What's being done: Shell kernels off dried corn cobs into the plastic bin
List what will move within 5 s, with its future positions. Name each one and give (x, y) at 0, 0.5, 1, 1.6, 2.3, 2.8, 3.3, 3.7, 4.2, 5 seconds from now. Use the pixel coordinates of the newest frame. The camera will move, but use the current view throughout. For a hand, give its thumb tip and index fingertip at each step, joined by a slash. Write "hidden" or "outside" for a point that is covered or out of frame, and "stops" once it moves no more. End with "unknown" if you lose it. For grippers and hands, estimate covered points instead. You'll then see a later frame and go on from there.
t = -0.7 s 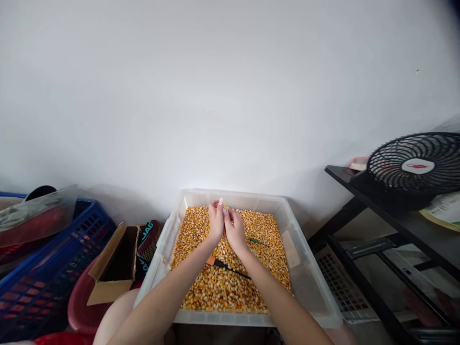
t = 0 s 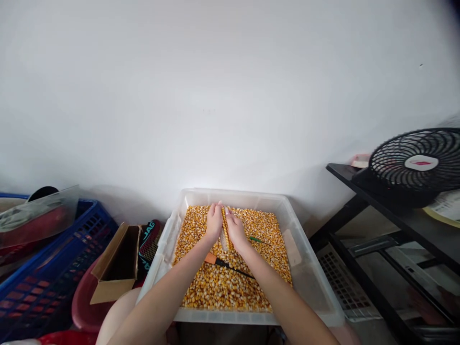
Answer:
dried corn cob: (224, 228) (221, 222) (218, 223) (213, 220) (211, 220) (209, 223) (215, 225) (215, 225) (211, 222) (207, 224)
left hand: (222, 203)/(223, 211) (219, 199)/(217, 205) (215, 204)/(214, 206) (208, 199)/(209, 202) (203, 200)/(204, 202) unknown
right hand: (227, 211)/(220, 209) (219, 217)/(217, 213) (219, 218)/(213, 214) (215, 222)/(212, 226) (216, 221)/(213, 227) (215, 225)/(211, 234) (219, 220)/(217, 235) (222, 223)/(219, 237) (216, 222)/(212, 231) (211, 229)/(211, 234)

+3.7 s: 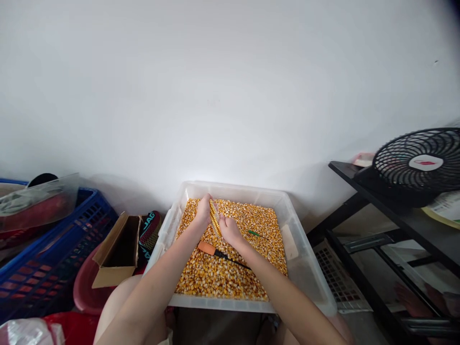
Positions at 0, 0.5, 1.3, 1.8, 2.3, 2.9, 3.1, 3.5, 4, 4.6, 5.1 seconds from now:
dried corn cob: (214, 218) (210, 214) (206, 216) (206, 215) (205, 211) (207, 210) (207, 210) (207, 210) (218, 216) (221, 219) (222, 220)
right hand: (221, 216)/(217, 229) (216, 215)/(211, 223) (209, 221)/(209, 226) (211, 217)/(209, 223) (211, 216)/(212, 222) (213, 214)/(213, 223) (215, 214)/(212, 220) (220, 208)/(217, 216) (216, 211)/(213, 204) (219, 208)/(214, 208) (226, 206)/(216, 217)

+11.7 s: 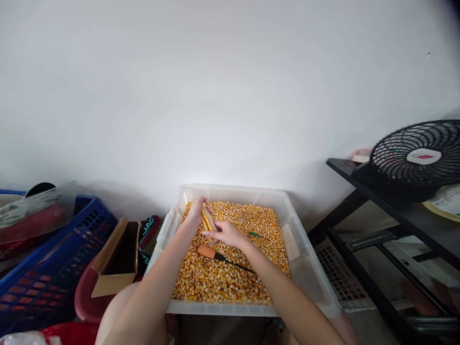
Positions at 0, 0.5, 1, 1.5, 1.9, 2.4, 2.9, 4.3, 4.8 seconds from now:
right hand: (203, 236)/(207, 234) (207, 233)/(208, 235) (206, 238)/(206, 227) (204, 241)/(207, 223) (211, 223)/(208, 222) (207, 230)/(207, 227) (205, 232)/(208, 222) (209, 222)/(207, 216) (220, 212)/(208, 222)

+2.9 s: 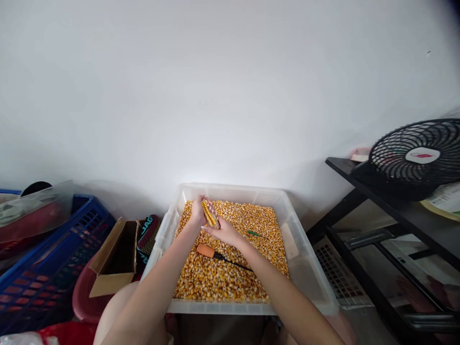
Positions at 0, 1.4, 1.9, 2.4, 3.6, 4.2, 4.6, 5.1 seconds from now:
dried corn cob: (211, 217) (215, 222) (216, 223) (219, 222) (235, 206) stops
left hand: (206, 196)/(208, 202) (215, 193)/(215, 200) (209, 195)/(213, 202) (213, 189)/(219, 200) (237, 221)/(237, 216) (238, 221)/(238, 216) (237, 224)/(238, 220) (241, 222)/(241, 217)
right hand: (204, 231)/(207, 221) (208, 221)/(207, 215) (219, 211)/(208, 221) unknown

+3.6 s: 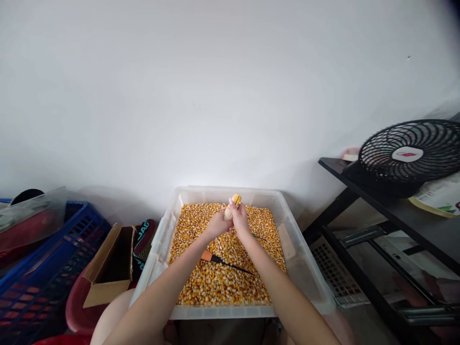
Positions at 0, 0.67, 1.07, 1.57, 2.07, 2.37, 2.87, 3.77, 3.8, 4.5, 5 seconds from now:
right hand: (231, 202)/(230, 205) (229, 203)/(230, 205) (234, 200)/(231, 205) (235, 199)/(231, 205) (234, 199)/(231, 205) (239, 198)/(232, 205) stops

